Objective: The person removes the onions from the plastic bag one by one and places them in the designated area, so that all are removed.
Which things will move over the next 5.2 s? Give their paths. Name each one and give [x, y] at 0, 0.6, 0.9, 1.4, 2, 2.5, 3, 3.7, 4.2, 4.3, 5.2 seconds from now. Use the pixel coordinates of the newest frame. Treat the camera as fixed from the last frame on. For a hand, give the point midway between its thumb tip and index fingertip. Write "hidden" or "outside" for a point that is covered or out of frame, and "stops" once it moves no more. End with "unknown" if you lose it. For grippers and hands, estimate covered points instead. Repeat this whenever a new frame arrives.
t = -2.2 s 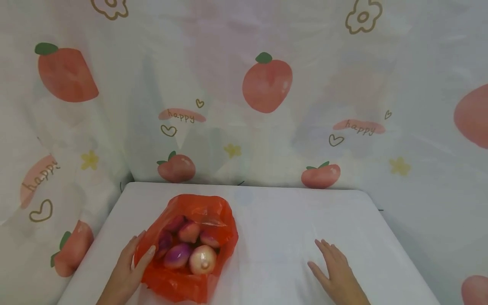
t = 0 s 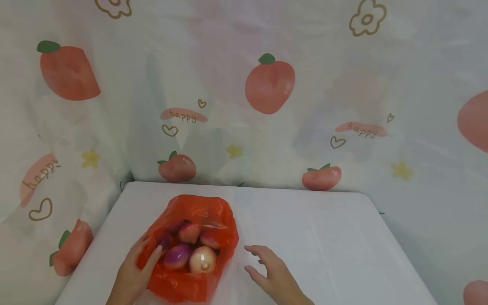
right hand: [252, 255] [239, 259] [236, 260] [231, 257] [222, 257] [213, 255] [211, 255] [209, 258] [207, 262] [206, 264] [209, 257]

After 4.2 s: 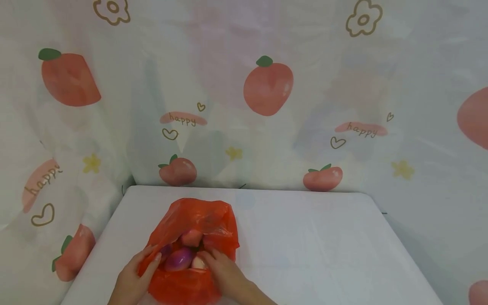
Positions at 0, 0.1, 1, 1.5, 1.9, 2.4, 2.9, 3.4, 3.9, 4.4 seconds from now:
peeled white and purple onion: [202, 263] [202, 263] [203, 263] [204, 261] [204, 261] [207, 258] [216, 263] [232, 265] [253, 262] [262, 244]
right hand: [208, 265] [208, 267] [211, 259] [217, 264] [215, 260] [217, 256] [225, 260] [241, 264] [262, 260] [271, 242]

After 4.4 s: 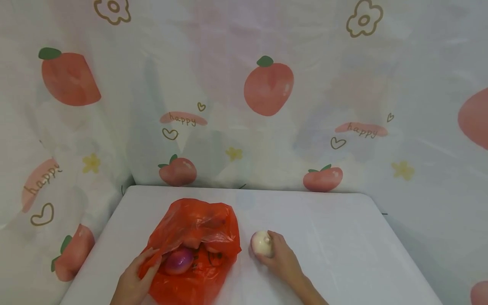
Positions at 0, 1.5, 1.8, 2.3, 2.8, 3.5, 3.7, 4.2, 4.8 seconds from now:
peeled white and purple onion: [262, 244] [254, 232] stops
right hand: [271, 243] [263, 228] [261, 224] [242, 244] [224, 265] [216, 261] [216, 259] [221, 258] [221, 252]

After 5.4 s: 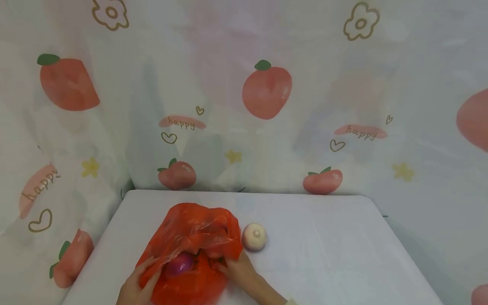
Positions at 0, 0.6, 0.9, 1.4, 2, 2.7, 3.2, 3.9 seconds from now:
peeled white and purple onion: [216, 250] [215, 251] [215, 253] [220, 258] [228, 264] [260, 254] [274, 241] [283, 240]
right hand: [223, 254] [223, 252] [222, 251] [229, 255] [238, 261] [271, 256] [284, 242] [295, 236]

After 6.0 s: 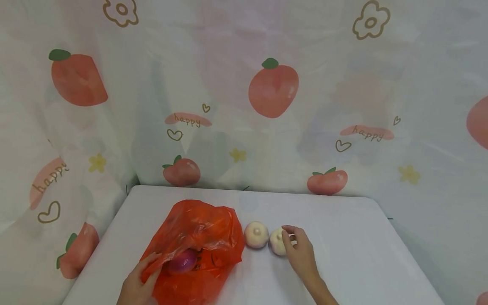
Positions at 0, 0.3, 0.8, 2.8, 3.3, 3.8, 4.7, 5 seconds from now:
red plastic bag: [194, 252] [194, 252] [193, 252] [187, 249] stops
peeled white and purple onion: [183, 261] [183, 261] [183, 261] hidden hidden [172, 261] [179, 255] [187, 253]
left hand: [172, 259] [171, 258] [171, 259] [165, 256] stops
right hand: [291, 229] [262, 246] [224, 262] unknown

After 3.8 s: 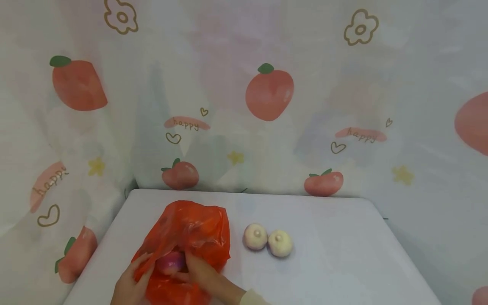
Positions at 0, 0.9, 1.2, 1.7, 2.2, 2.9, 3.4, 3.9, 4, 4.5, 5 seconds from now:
peeled white and purple onion: [171, 263] [179, 256] [186, 254] [192, 254] [198, 261] [231, 258] [260, 245] [280, 234] [282, 233] [295, 231] [311, 238]
right hand: [182, 254] [188, 254] [195, 252] [206, 255] [212, 255] [247, 252] [275, 241] [296, 230] [298, 229] [313, 227] [331, 232]

